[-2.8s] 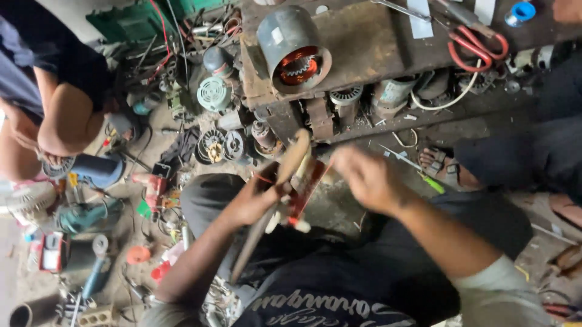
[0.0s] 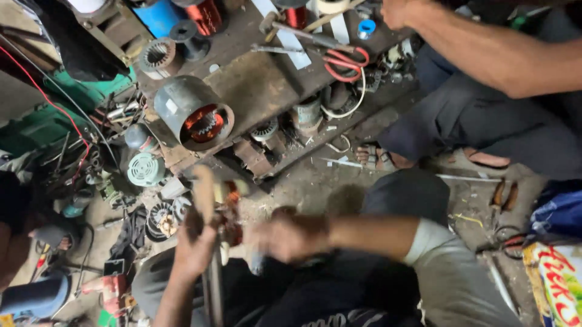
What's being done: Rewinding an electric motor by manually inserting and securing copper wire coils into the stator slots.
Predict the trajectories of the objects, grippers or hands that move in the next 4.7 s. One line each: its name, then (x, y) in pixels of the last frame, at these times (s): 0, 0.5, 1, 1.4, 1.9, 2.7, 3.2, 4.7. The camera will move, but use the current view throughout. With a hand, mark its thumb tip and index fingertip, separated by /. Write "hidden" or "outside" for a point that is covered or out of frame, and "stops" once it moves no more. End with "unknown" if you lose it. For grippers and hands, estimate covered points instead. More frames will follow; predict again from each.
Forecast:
wooden coil winding jig with cream plastic formers: (213, 223) (217, 225) (203, 224) (213, 239) (223, 227) (219, 230) (230, 229) (193, 223)
copper wire coil: (232, 213) (239, 218) (222, 210) (234, 227) (245, 218) (241, 217) (255, 220) (218, 207)
small black spool of copper wire: hidden hidden (267, 212) hidden hidden (275, 201) (300, 232) hidden
left hand: (214, 220)/(214, 217) (208, 222)/(216, 209) (206, 219)/(207, 212) (218, 232)/(215, 216) (212, 221)/(218, 208) (225, 217)/(226, 212) (219, 215)/(221, 203) (195, 222)/(208, 218)
right hand: (259, 238)/(260, 244) (269, 202)/(261, 195) (266, 259)/(271, 260) (261, 222)/(253, 226) (268, 216)/(265, 214) (265, 247)/(263, 248) (265, 204)/(275, 208) (272, 258)/(260, 266)

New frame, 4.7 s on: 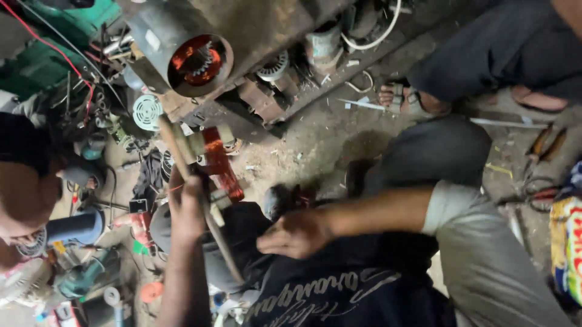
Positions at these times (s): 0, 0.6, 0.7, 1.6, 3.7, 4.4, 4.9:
wooden coil winding jig with cream plastic formers: (195, 182) (218, 188) (223, 177) (233, 188) (209, 188) (233, 189) (229, 192)
copper wire coil: (221, 163) (239, 174) (246, 166) (264, 179) (232, 172) (257, 173) (255, 182)
small black spool of copper wire: hidden hidden (295, 170) hidden (255, 162) (277, 183) (293, 199)
left hand: (196, 182)/(211, 176) (214, 180)/(217, 164) (224, 176)/(219, 159) (228, 183)/(240, 174) (209, 182)/(224, 174) (220, 187)/(233, 192) (233, 184)/(234, 174)
right hand: (281, 214)/(269, 222) (281, 182)/(271, 174) (285, 220)/(264, 220) (291, 174)/(281, 179) (283, 201)/(270, 204) (281, 208)/(272, 198) (296, 182)/(273, 181)

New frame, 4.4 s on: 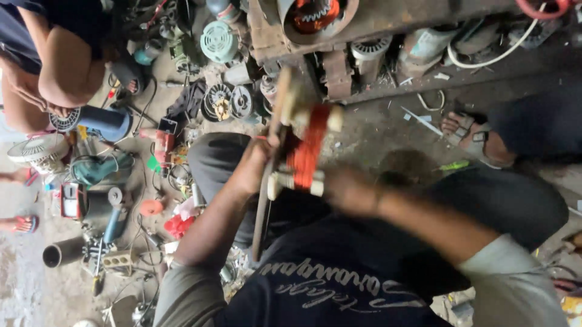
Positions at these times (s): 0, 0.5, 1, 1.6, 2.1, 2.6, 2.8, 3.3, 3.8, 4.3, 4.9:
wooden coil winding jig with cream plastic formers: (282, 154) (283, 157) (276, 150) (286, 161) (276, 145) (283, 162) (262, 139) (285, 147) (261, 133) (279, 164) (297, 157)
copper wire coil: (309, 147) (309, 156) (303, 145) (314, 160) (304, 140) (311, 168) (294, 137) (316, 150) (288, 126) (309, 166) (326, 157)
small black spool of copper wire: (330, 165) (338, 185) hidden hidden (337, 169) (348, 174) (352, 176) (363, 181) (329, 152) (349, 195) (361, 197)
left hand: (271, 148)/(279, 157) (292, 150)/(290, 141) (271, 148)/(284, 145) (287, 148)/(288, 136) (282, 139)/(282, 130) (275, 149)/(281, 143) (267, 133)/(268, 125) (282, 136)/(291, 137) (268, 130)/(260, 114) (273, 153)/(281, 145) (302, 154)/(302, 135)
right hand: (319, 190)/(314, 177) (347, 170)/(326, 161) (324, 190)/(313, 177) (341, 154)/(332, 151) (320, 204)/(295, 193) (341, 126)/(341, 132) (309, 205)/(293, 200) (341, 135)/(338, 126) (308, 220)/(293, 216) (336, 145)/(332, 141) (363, 150)/(353, 152)

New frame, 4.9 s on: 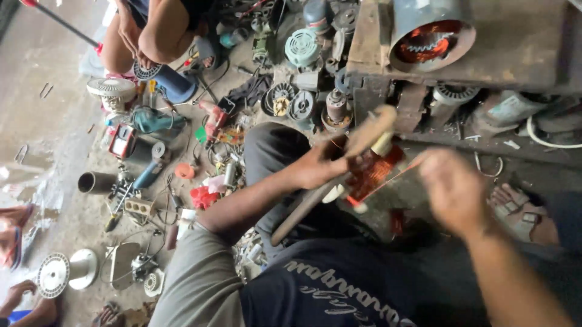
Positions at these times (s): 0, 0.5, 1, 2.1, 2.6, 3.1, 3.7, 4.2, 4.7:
wooden coil winding jig with cream plastic formers: (346, 163) (358, 147) (368, 127) (355, 125) (363, 134) (395, 145) (451, 143) (453, 149) (450, 141)
copper wire coil: (373, 173) (384, 159) (390, 141) (376, 133) (386, 134) (413, 148) (442, 156) (443, 163) (444, 160)
small black spool of copper wire: (397, 221) (409, 211) (420, 201) stops
left hand: (355, 161)/(356, 145) (361, 147)/(365, 144) (358, 131)/(364, 109) (327, 129)/(341, 125) (346, 110)/(373, 118) (375, 118)/(410, 132) (427, 171)/(428, 126) (427, 173)/(429, 149) (426, 175)/(432, 159)
right hand: (412, 178)/(400, 177) (377, 181)/(379, 181) (359, 198)/(353, 190) (398, 183)/(409, 177) (406, 154)/(401, 143) (437, 154)/(430, 154) (435, 173)/(441, 173) (434, 173)/(451, 169) (455, 182)/(452, 166)

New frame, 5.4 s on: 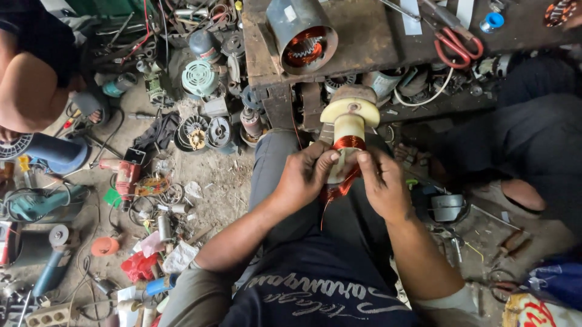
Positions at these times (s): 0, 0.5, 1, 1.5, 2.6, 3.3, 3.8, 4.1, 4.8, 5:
wooden coil winding jig with cream plastic formers: (348, 125) (352, 128) (446, 190) hidden hidden hidden hidden hidden hidden hidden
copper wire coil: (344, 163) (342, 181) (248, 147) (261, 138) (300, 151) (283, 158) (273, 162) (283, 165) (280, 162) (285, 156)
left hand: (337, 153)/(336, 166) (334, 158)/(330, 174) (239, 122)/(237, 141) (234, 124)/(241, 123) (297, 154)/(288, 148) (304, 182)/(311, 165) (305, 188)/(301, 171) (284, 180)/(295, 179) (249, 150)/(262, 159) (254, 149)/(263, 155)
right hand: (357, 156)/(345, 164) (375, 118)/(374, 106) (481, 193)/(477, 196) (450, 156)/(460, 139) (372, 147)/(366, 131) (316, 181)/(315, 184) (312, 176)/(311, 179) (304, 177)/(302, 171) (301, 176)/(294, 171) (295, 188)/(285, 167)

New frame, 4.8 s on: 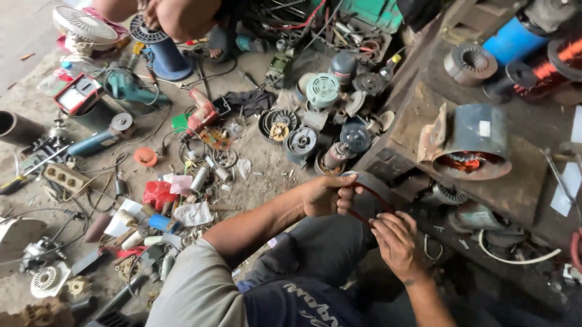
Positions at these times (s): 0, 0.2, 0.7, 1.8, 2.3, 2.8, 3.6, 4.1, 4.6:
copper wire coil: (368, 204) (375, 202) hidden (362, 207) hidden hidden hidden (362, 213) (377, 219)
left hand: (353, 175)/(358, 190) (354, 176)/(356, 187) (355, 177)/(358, 190) (345, 177)/(344, 189) (352, 201)/(351, 213) (338, 197)/(339, 211) (349, 192)/(350, 203) (359, 191)/(359, 206) (371, 193)/(369, 210)
right hand: (374, 229)/(373, 221) (365, 236)/(372, 214) (345, 213)/(350, 161) (348, 221)/(388, 190) (336, 215)/(348, 189) (317, 229)/(350, 196) (331, 219)/(354, 191) (348, 230)/(365, 210) (364, 218)/(400, 196)

